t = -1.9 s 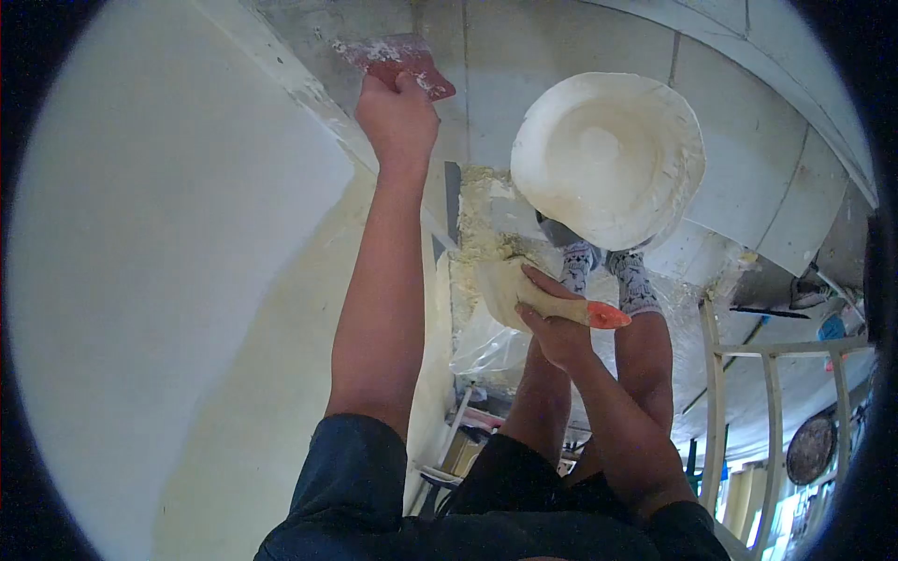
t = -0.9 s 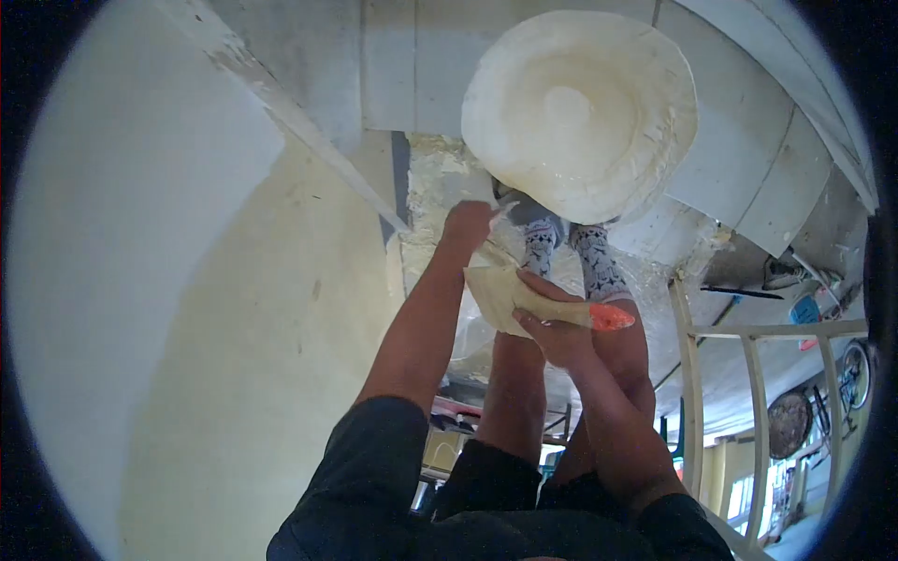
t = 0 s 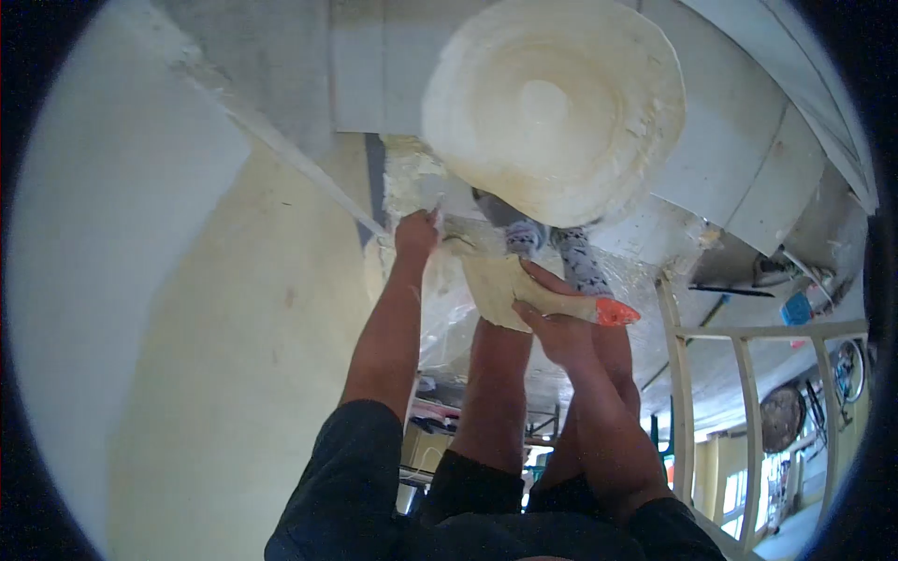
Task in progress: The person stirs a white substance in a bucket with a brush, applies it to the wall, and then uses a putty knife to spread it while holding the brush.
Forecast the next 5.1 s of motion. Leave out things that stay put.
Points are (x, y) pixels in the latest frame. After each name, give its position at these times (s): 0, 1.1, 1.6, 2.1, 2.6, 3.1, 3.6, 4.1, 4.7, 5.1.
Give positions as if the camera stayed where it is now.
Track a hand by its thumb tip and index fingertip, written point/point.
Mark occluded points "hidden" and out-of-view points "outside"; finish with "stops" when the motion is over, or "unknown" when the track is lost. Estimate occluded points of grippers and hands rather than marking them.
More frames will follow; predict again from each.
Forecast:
red putty knife: (436, 216) (435, 234) (467, 233) (341, 215) (263, 31) (265, 24) (261, 31) (251, 19) (254, 0) (259, 26)
wide paintbrush with orange handle tip: (537, 299) (513, 303) (525, 301) (521, 295) (519, 287) (514, 290) (514, 290) (514, 285) (516, 278) (518, 279)
left hand: (433, 219)/(428, 221) (431, 252)/(427, 230) (484, 244)/(480, 230) (346, 235)/(335, 222) (270, 50)/(264, 49) (268, 45)/(266, 47) (261, 39)/(257, 40) (258, 42)/(252, 42) (260, 20)/(251, 16) (254, 40)/(247, 34)
right hand: (518, 308)/(524, 267) (497, 315)/(497, 278) (507, 313)/(508, 276) (505, 310)/(506, 270) (501, 303)/(501, 262) (497, 305)/(496, 262) (494, 305)/(496, 264) (494, 299)/(496, 256) (494, 292)/(497, 248) (497, 293)/(499, 248)

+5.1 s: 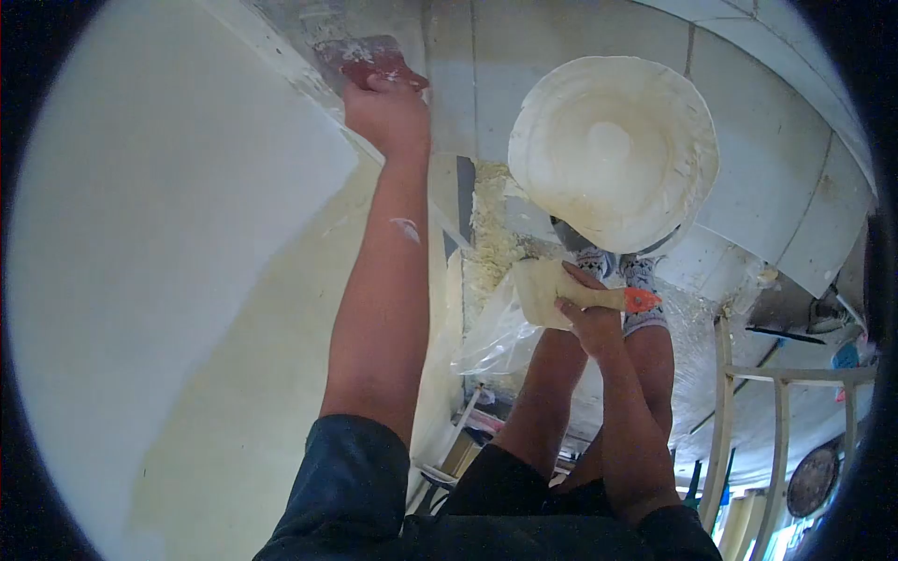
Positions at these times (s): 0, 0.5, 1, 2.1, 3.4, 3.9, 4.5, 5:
red putty knife: (370, 63) (372, 51) (377, 45) (405, 36) (369, 37) (368, 50) (383, 57) (379, 129)
left hand: (368, 75)/(360, 68) (377, 62)/(371, 58) (391, 57)/(383, 52) (405, 46)/(402, 39) (371, 61)/(371, 54) (369, 64)/(368, 59) (382, 68)/(369, 59) (382, 159)/(370, 144)

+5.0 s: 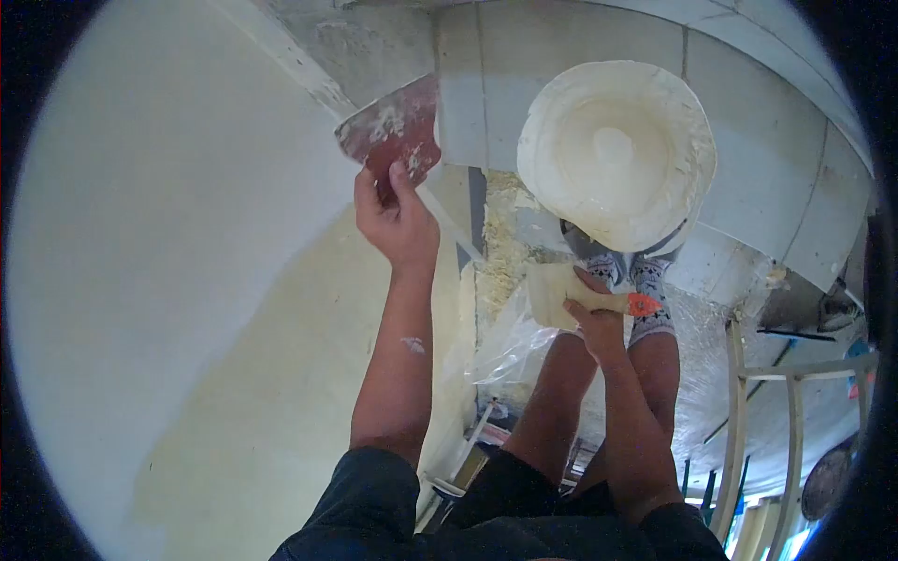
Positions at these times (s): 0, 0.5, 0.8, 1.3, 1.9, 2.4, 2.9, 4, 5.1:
red putty knife: (393, 137) outside (753, 13) stops
wide paintbrush with orange handle tip: (585, 297) (580, 306) (587, 316) (671, 289) (437, 47) (389, 109) (396, 124) (361, 76) (381, 117)
left hand: (396, 165)/(384, 152) outside (648, 7)/outside (560, 409)/(533, 377) (576, 400)/(561, 371) (566, 395)/(557, 369) stops
right hand: (567, 308)/(575, 274) (560, 313)/(567, 282) (556, 323)/(561, 291) (639, 282)/(683, 227) (388, 63)/(404, 17) (361, 113)/(362, 81) (365, 123)/(369, 92) (340, 75)/(346, 44) (349, 111)/(358, 79)

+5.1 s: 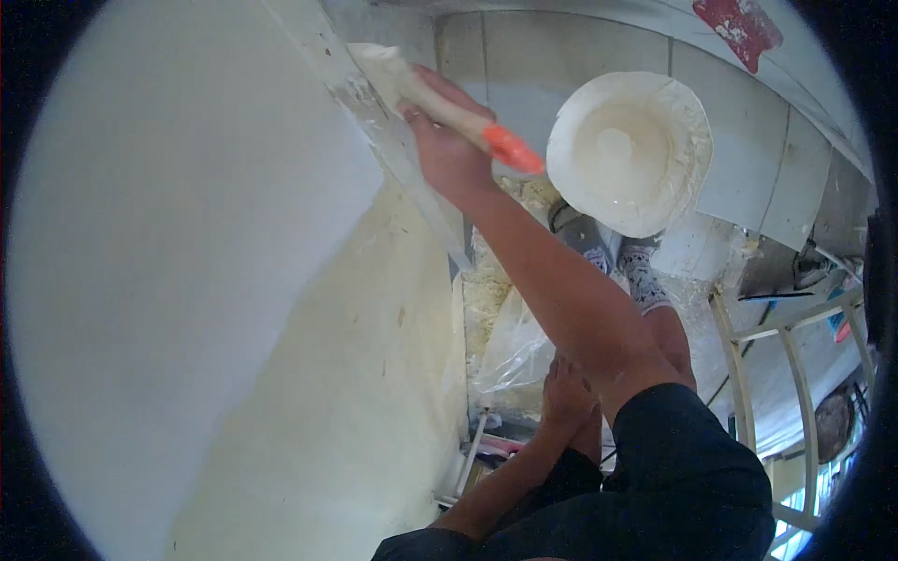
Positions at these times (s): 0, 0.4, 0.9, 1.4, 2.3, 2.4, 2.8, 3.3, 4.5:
wide paintbrush with orange handle tip: (438, 107) (418, 68) (465, 125) (425, 71) (445, 194) (468, 209) (462, 227) (457, 174) (439, 119)
left hand: (595, 376)/(584, 350) (594, 375)/(581, 350) (600, 383)/(588, 357) (600, 374)/(589, 353) (606, 393)/(592, 364) (607, 394)/(592, 366) (604, 394)/(589, 370) (606, 385)/(592, 364) (581, 370)/(581, 353)
right hand: (404, 98)/(414, 66) (363, 68)/(376, 25) (430, 124)/(437, 93) (385, 77)/(397, 43) (424, 190)/(433, 160) (444, 205)/(452, 176) (441, 224)/(448, 195) (432, 168)/(445, 140) (409, 119)/(418, 99)

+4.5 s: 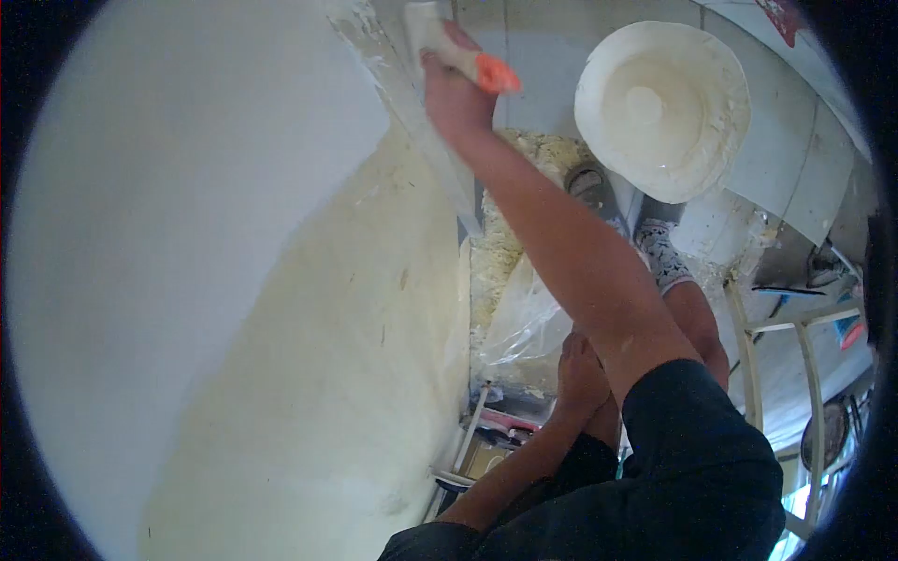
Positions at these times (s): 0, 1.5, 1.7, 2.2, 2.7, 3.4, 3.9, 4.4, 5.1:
wide paintbrush with orange handle tip: (456, 53) (494, 32) (498, 49) (513, 108) (513, 126) (462, 138) (497, 131) (530, 242) (733, 367)
left hand: (600, 346)/(600, 327) (600, 347)/(595, 326) (617, 351)/(603, 323) (610, 359)/(609, 341) (617, 362)/(613, 344) unknown
right hand: (422, 52)/(433, 31) (451, 25)/outside (476, 44)/(494, 23) (487, 102)/(500, 81) (483, 120)/(494, 98) (449, 135)/(463, 111) (475, 128)/(488, 104) (508, 236)/(513, 204) (724, 359)/(732, 334)

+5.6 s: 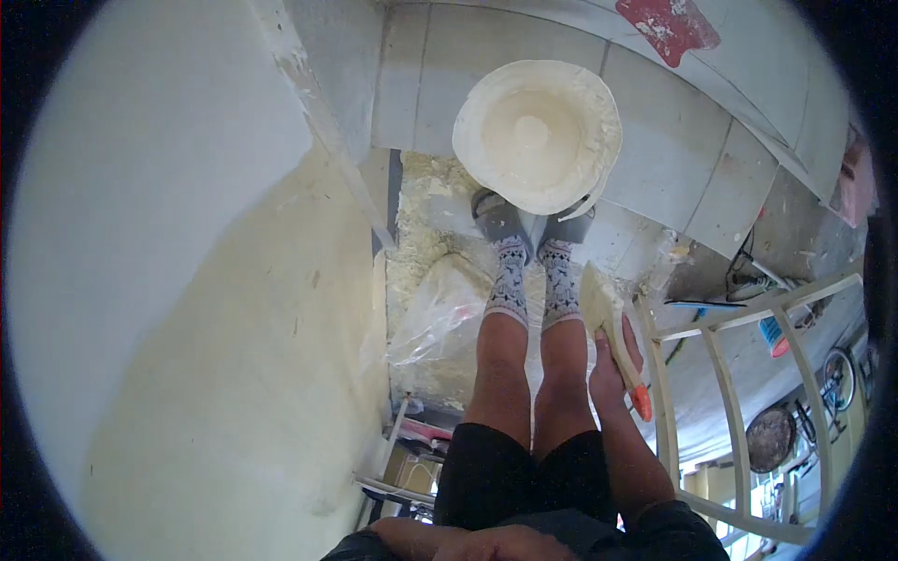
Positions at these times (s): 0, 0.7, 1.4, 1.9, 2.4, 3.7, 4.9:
red putty knife: (668, 25) (668, 25) (695, 40) (330, 85) (339, 130) (355, 133) (353, 133)
wide paintbrush with orange handle tip: (616, 339) (621, 324) (686, 317) (626, 324) (535, 300) (537, 295) (535, 289)
left hand: outside outside (680, 41)/(704, 25) (322, 95)/(292, 112) (346, 152)/(335, 160) (365, 150)/(355, 152) (357, 154)/(352, 134)
right hand: (603, 335)/(618, 312) (604, 321)/(622, 299) (675, 311)/(691, 298) (614, 316)/(626, 294) (524, 293)/(533, 272) (525, 288)/(535, 266) (523, 282)/(532, 260)

